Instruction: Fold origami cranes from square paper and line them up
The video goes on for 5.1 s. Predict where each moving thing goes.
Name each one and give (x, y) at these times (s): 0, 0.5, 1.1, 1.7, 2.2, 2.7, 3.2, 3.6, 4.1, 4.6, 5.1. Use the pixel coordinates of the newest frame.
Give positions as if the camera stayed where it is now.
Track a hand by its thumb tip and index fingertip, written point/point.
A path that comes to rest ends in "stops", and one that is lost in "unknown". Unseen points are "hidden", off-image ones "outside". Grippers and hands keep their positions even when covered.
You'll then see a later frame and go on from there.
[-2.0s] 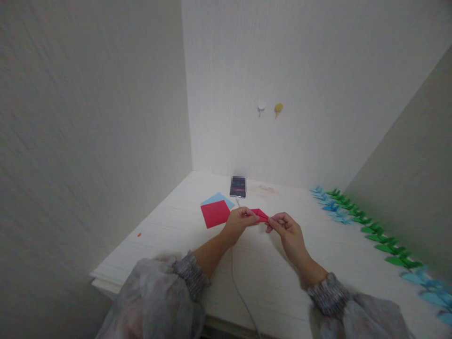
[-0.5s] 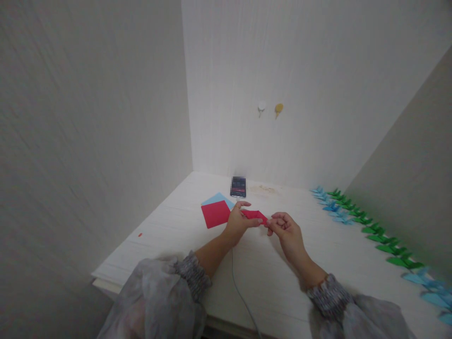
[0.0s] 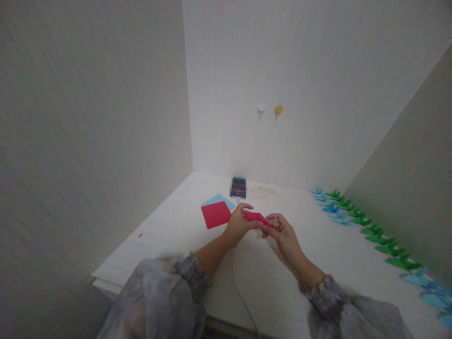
partly folded red origami paper: (258, 218) (259, 217) (258, 219) (260, 229) (261, 223) (261, 223) (262, 221) (262, 221) (262, 224) stops
left hand: (263, 224)/(252, 209) (263, 224)/(252, 208) (264, 228)/(254, 210) (264, 225)/(261, 223) (261, 219)/(257, 215) (262, 225)/(259, 214) (257, 214)/(257, 216) (258, 214)/(256, 216) (259, 218)/(258, 220) stops

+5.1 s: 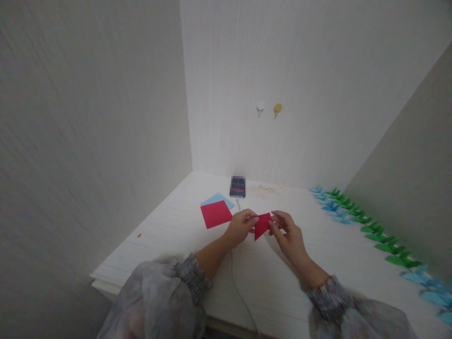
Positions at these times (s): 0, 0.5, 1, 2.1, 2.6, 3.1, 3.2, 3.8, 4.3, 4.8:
partly folded red origami paper: (262, 224) (262, 227) (262, 226) (261, 221) (262, 220) (262, 221) (263, 220) (264, 217) (262, 214) (260, 220)
left hand: (260, 218)/(257, 220) (258, 220)/(258, 222) (258, 220)/(259, 222) (263, 226)/(259, 213) (261, 226)/(259, 211) (266, 229)/(263, 206) (267, 230)/(265, 212) (262, 218)/(258, 213) (260, 218)/(255, 212) (260, 223)/(251, 202)
right hand: (271, 223)/(271, 215) (269, 222)/(269, 219) (270, 220)/(272, 218) (270, 225)/(268, 222) (266, 226)/(262, 225) (269, 227)/(261, 224) (268, 229)/(262, 226) (270, 225)/(265, 223) (264, 222)/(263, 222) (263, 225)/(264, 229)

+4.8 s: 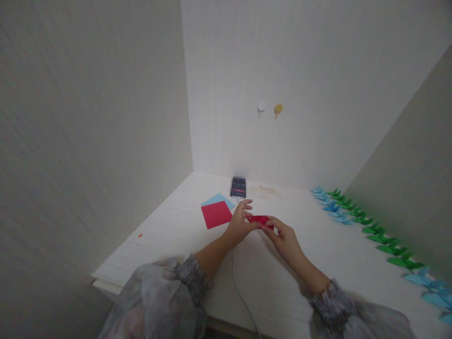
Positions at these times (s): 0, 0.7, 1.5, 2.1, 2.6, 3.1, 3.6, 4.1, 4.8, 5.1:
partly folded red origami paper: (261, 221) (261, 222) (261, 226) (262, 231) (265, 230) (264, 222) (263, 227) (258, 227) (260, 228) (260, 230)
left hand: (261, 225)/(252, 203) (264, 234)/(263, 216) (254, 231)/(261, 225) (261, 239)/(263, 231) (262, 236)/(264, 230) (266, 232)/(263, 224) (264, 222)/(262, 224) (265, 232)/(261, 227) (265, 232)/(262, 235) (263, 236)/(260, 237)
right hand: (264, 226)/(264, 231) (263, 228)/(263, 217) (270, 227)/(268, 228) (266, 237)/(262, 235) (270, 231)/(265, 232) (266, 227)/(263, 225) (266, 227)/(265, 228) (262, 227)/(262, 227) (265, 224)/(263, 230) (268, 222)/(263, 227)

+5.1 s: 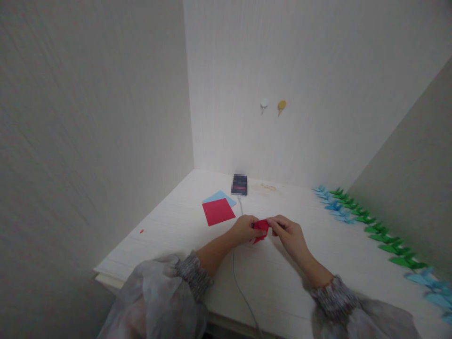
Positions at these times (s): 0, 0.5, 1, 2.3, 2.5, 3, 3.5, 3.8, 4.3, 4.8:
left hand: (265, 234)/(262, 235) (266, 234)/(265, 236) (265, 236)/(265, 236) (266, 232)/(262, 230) (268, 233)/(262, 223) (269, 234)/(261, 222) (263, 215)/(262, 221) (266, 223)/(265, 222) (267, 223)/(267, 223) (264, 219)/(262, 218)

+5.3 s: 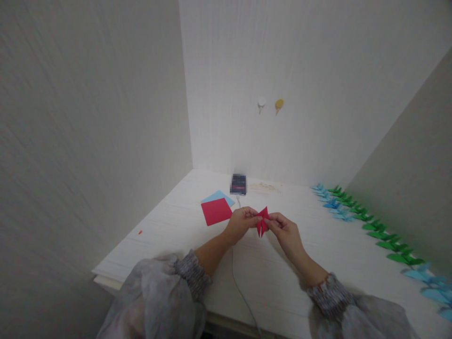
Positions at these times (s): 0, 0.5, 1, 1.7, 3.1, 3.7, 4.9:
partly folded red origami paper: (263, 221) (263, 225) (263, 228) (263, 233) (264, 234) (265, 233) (262, 215)
left hand: (262, 218)/(258, 216) (264, 224)/(259, 220) (266, 226)/(261, 224) (267, 232)/(263, 229) (268, 234)/(265, 231) (267, 235)/(265, 230) (264, 220)/(259, 213)
right hand: (266, 219)/(265, 220) (267, 221)/(266, 225) (262, 224)/(260, 220) (266, 221)/(260, 224) (264, 222)/(265, 233) (271, 218)/(265, 222) (267, 220)/(263, 217)

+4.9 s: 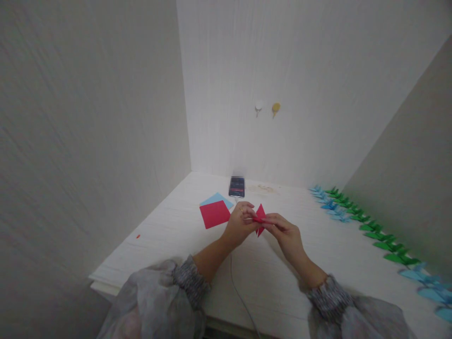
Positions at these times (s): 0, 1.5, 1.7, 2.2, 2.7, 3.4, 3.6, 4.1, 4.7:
right hand: (266, 225)/(261, 221) (265, 222)/(265, 226) (264, 223)/(262, 223) (265, 223)/(269, 217) (258, 225)/(256, 225) (259, 223)/(258, 227) (259, 225)/(258, 229) (260, 224)/(261, 232) (258, 227)/(256, 232)

